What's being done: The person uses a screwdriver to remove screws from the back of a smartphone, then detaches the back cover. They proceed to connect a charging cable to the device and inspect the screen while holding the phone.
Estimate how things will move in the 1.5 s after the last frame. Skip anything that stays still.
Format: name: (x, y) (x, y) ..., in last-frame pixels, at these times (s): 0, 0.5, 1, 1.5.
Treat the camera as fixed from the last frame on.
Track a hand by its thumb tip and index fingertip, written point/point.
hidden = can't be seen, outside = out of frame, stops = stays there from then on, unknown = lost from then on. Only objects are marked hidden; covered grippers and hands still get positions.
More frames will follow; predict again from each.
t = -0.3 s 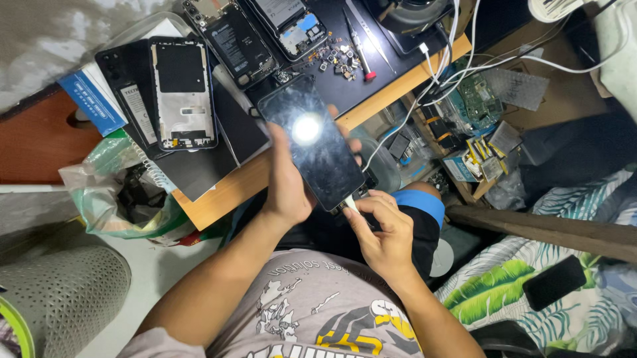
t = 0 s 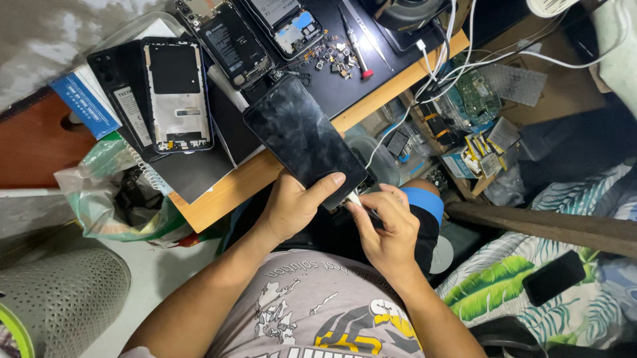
left hand: (338, 176)/(341, 158) (342, 187)/(344, 181) (344, 184)/(347, 182) (341, 180)/(345, 177)
right hand: (351, 203)/(355, 200) (353, 203)/(364, 197) (355, 200)/(363, 194) (350, 218)/(359, 213)

